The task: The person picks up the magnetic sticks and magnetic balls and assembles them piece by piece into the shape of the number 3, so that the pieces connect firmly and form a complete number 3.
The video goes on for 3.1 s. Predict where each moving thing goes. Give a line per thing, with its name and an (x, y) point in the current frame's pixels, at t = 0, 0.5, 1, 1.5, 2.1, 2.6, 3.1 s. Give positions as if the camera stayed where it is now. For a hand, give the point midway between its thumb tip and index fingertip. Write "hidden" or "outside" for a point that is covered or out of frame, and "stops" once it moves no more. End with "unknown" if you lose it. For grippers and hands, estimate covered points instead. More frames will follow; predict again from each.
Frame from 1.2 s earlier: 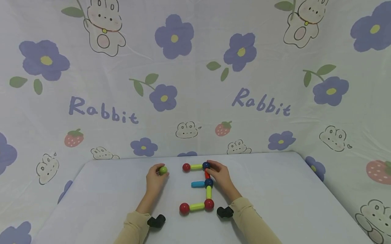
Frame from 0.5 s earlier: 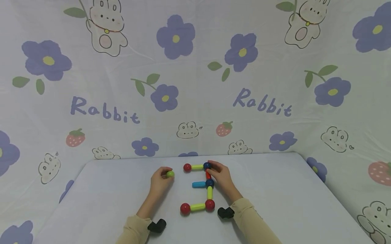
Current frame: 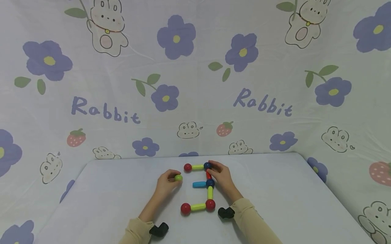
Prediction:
green magnetic ball: (178, 178) (184, 180) (187, 184) stops
left hand: (186, 172) (191, 174) (195, 178) stops

